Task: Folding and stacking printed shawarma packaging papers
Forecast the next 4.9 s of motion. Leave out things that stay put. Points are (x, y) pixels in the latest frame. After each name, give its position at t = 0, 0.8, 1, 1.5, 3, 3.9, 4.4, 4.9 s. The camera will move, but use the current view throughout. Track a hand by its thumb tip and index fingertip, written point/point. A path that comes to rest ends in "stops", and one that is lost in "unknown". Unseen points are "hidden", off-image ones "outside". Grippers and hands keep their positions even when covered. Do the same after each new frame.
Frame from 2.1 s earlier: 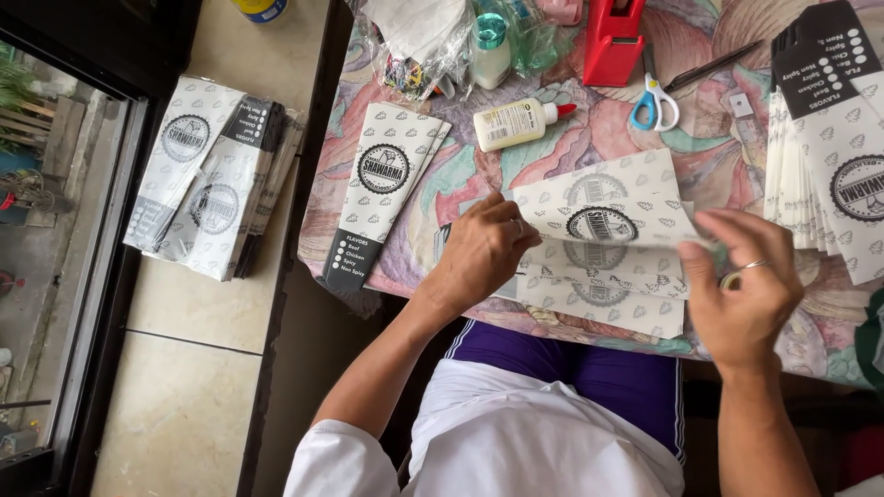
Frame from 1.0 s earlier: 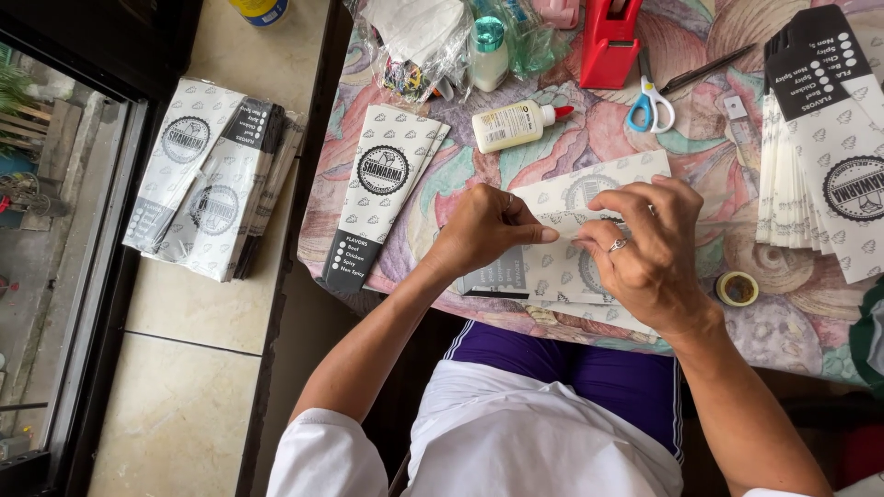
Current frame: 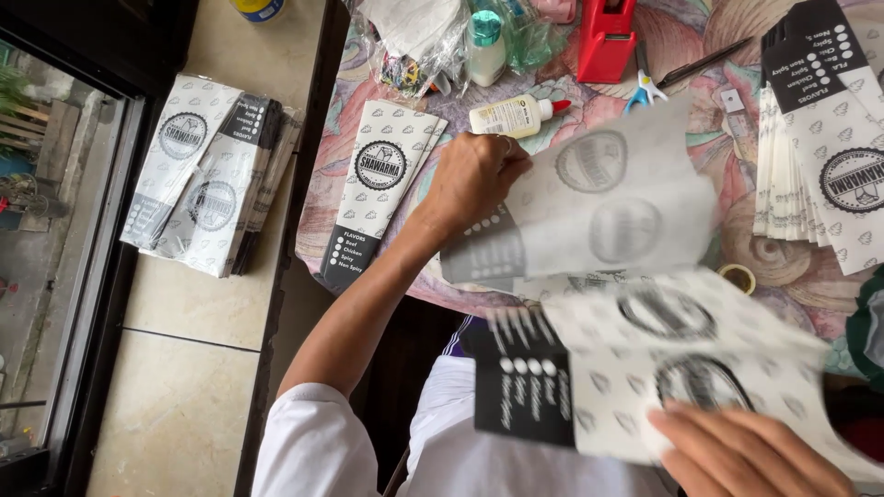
bunch of folded shawarma wrappers: (649, 373) (650, 377) (645, 369) (610, 339) (614, 347) (629, 391) (592, 328) (589, 326)
printed shawarma wrapper: (587, 200) (582, 219) (584, 220) (586, 230) hidden hidden hidden hidden
printed shawarma wrapper: hidden hidden hidden hidden (616, 238) (582, 223) stops
left hand: (526, 161)/(520, 167) (551, 243)/(547, 232) (562, 271)/(566, 232) (568, 284)/(581, 216) (544, 187)/(547, 205) (549, 272)/(522, 256) (569, 310)/(565, 313) (576, 315)/(567, 306)
right hand: (665, 473)/(659, 438) (658, 397)/(665, 398) (654, 384)/(659, 388) (628, 339)/(634, 347) (606, 373)/(610, 376) (675, 382)/(651, 392) (614, 309)/(612, 298) (604, 311)/(616, 308)

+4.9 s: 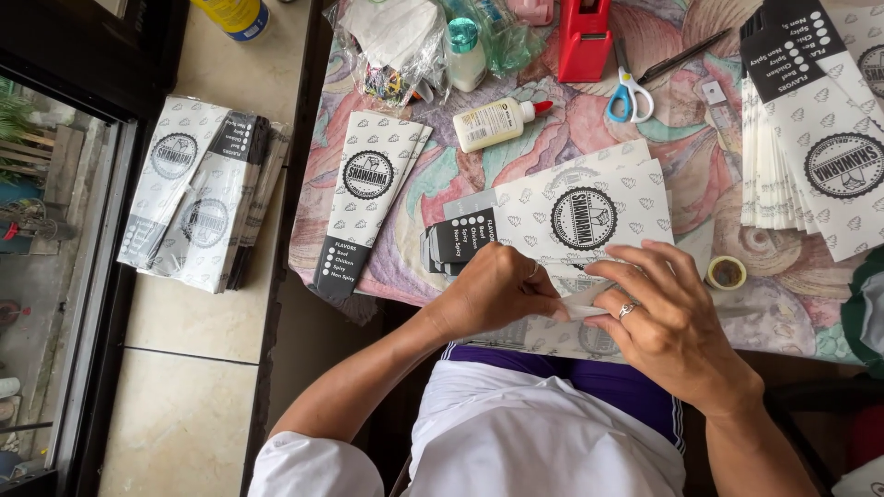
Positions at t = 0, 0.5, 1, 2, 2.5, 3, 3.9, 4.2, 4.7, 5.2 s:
bunch of folded shawarma wrappers: (577, 324) (605, 381) (627, 392) (580, 331) (605, 391) (611, 374) (607, 371) (586, 304) (583, 306) (641, 395)
left hand: (565, 314)/(556, 305) (504, 163)/(504, 182) (512, 219)/(517, 227) (569, 314)/(561, 305) (511, 165)/(510, 161) (515, 229)/(527, 231) (584, 338)/(587, 337) (562, 278)/(552, 273) (561, 273)/(555, 269) (513, 182)/(510, 178)
right hand: (592, 309)/(602, 305) (606, 434)/(616, 451) (663, 409)/(645, 413) (591, 317)/(605, 298) (623, 454)/(625, 455) (655, 408)/(626, 418) (649, 331)/(644, 337) (607, 299)/(599, 256) (611, 267)/(614, 266) (691, 446)/(660, 433)

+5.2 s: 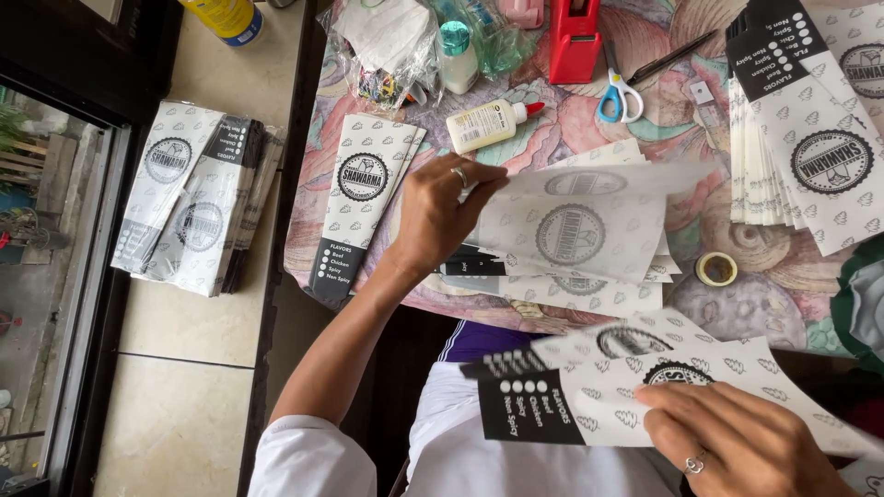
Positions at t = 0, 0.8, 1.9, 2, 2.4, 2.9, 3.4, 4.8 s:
bunch of folded shawarma wrappers: (635, 387) (579, 327) (572, 316) (563, 303) (638, 398) (639, 383) (588, 335) (562, 230)
printed shawarma wrapper: (566, 214) (547, 212) (547, 212) (547, 212) (547, 212) hidden hidden hidden
printed shawarma wrapper: hidden hidden hidden (617, 229) (547, 132) (549, 206) (554, 216) hidden
left hand: (507, 179)/(503, 176) (566, 337)/(560, 322) (551, 285)/(535, 300) (522, 237)/(512, 268) (483, 160)/(488, 175) (487, 178)/(486, 180) (539, 271)/(507, 272) (522, 289)/(512, 186)
right hand: (684, 435)/(655, 424) (636, 313)/(599, 321) (590, 308)/(596, 312) (586, 338)/(588, 337) (615, 462)/(622, 463) (627, 411)/(623, 407) (614, 311)/(623, 330) (585, 277)/(564, 175)

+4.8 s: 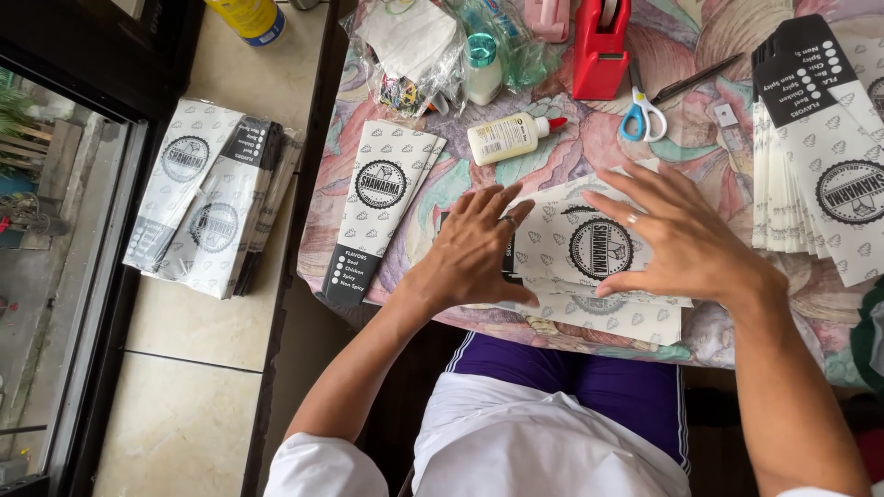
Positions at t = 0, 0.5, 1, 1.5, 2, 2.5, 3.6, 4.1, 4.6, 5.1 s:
bunch of folded shawarma wrappers: (373, 208) (373, 208) (373, 208) (373, 208) (373, 208) (378, 200) (590, 250) (577, 283) (584, 283) (652, 471)
left hand: (537, 305)/(532, 201) (537, 296)/(535, 208) (527, 286)/(545, 205) (552, 273)/(547, 216) (515, 254)/(504, 198) (387, 230)/(378, 220) (556, 270)/(540, 268) (561, 268)/(547, 264) (566, 256)/(547, 256) (525, 195)/(528, 203)
right hand: (601, 297)/(585, 193) (596, 322)/(566, 196) (616, 304)/(572, 207) (561, 279)/(553, 220) (602, 283)/(609, 214) (622, 284)/(627, 209) (690, 246)/(713, 216) (581, 262)/(595, 256) (610, 262)/(618, 263) outside/(672, 479)

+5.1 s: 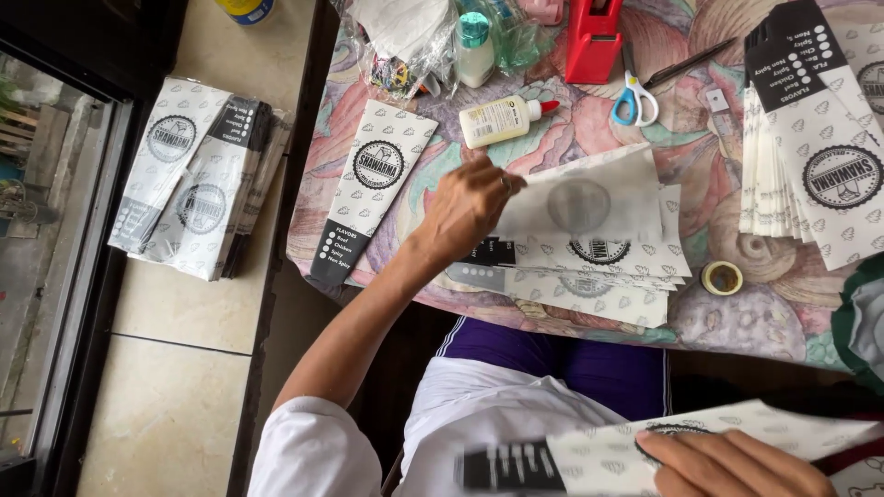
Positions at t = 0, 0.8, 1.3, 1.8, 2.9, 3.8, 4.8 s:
bunch of folded shawarma wrappers: (635, 449) (575, 307) (576, 317) (642, 423) (581, 319) (575, 310) (654, 374)
printed shawarma wrapper: (566, 204) (568, 227) (568, 227) hidden hidden hidden hidden
printed shawarma wrapper: hidden hidden hidden (588, 220) (568, 225) (568, 225) hidden
left hand: (517, 180)/(520, 188) (558, 298)/(557, 295) (570, 304)/(557, 296) (528, 174)/(519, 177) (569, 309)/(561, 310) (559, 285)/(552, 288) (547, 257)/(532, 241)
right hand: (654, 476)/(655, 458) (595, 312)/(603, 289) (603, 289)/(611, 290) (646, 451)/(646, 445) (606, 309)/(604, 299) (595, 298)/(616, 324) (661, 404)/(645, 401)

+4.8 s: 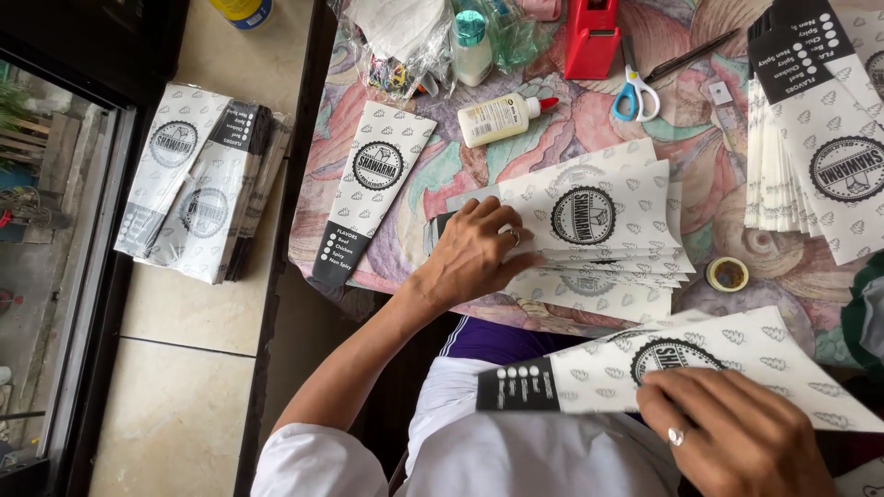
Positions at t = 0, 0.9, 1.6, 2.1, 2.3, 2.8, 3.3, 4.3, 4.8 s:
bunch of folded shawarma wrappers: (649, 370) (576, 328) (630, 431) (589, 306) (583, 314) (580, 325) (600, 360) (593, 346) (579, 322)
printed shawarma wrapper: hidden hidden (577, 191) (573, 225) (573, 225) (573, 225) hidden hidden hidden
printed shawarma wrapper: hidden hidden hidden hidden hidden hidden (593, 240) (571, 213) (571, 213)
left hand: (544, 254)/(528, 237) (579, 321)/(568, 311) (508, 175)/(519, 179) (560, 274)/(549, 261) (572, 309)/(567, 299) (571, 313)/(561, 308) (532, 184)/(536, 204) (575, 318)/(568, 310) (568, 299)/(566, 299)
right hand: (658, 400)/(643, 397) (614, 299)/(611, 292) (642, 468)/(631, 450) (611, 304)/(619, 322) (609, 291)/(613, 301) (598, 308)/(604, 292) (593, 407)/(608, 413) (603, 309)/(611, 315) (592, 309)/(597, 290)

